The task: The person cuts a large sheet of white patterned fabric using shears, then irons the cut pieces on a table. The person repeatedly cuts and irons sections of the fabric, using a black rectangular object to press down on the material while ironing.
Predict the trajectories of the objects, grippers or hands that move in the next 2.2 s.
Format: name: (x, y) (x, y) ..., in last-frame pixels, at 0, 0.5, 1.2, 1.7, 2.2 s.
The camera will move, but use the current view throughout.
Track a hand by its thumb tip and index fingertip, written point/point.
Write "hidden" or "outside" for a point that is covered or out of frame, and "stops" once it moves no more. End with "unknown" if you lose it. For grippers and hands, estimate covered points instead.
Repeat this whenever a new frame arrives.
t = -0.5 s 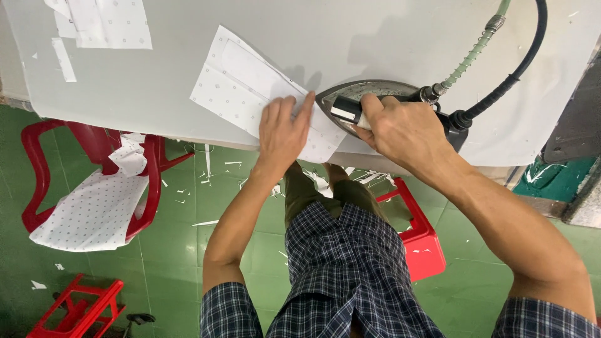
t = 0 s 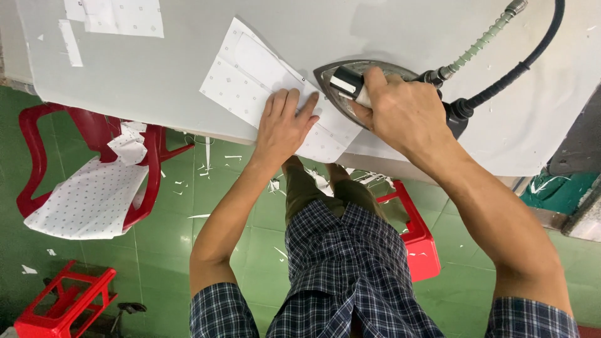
steam iron: (390, 96) (382, 99) (364, 85) (349, 72) (347, 68)
left hand: (319, 114)/(317, 93) (287, 73)/(301, 59) (261, 68)/(281, 48) (278, 85)/(273, 68) (271, 74)/(264, 49)
right hand: (358, 105)/(377, 88) (347, 112)/(368, 92) (329, 96)/(353, 80) (314, 81)/(339, 64) (312, 76)/(336, 54)

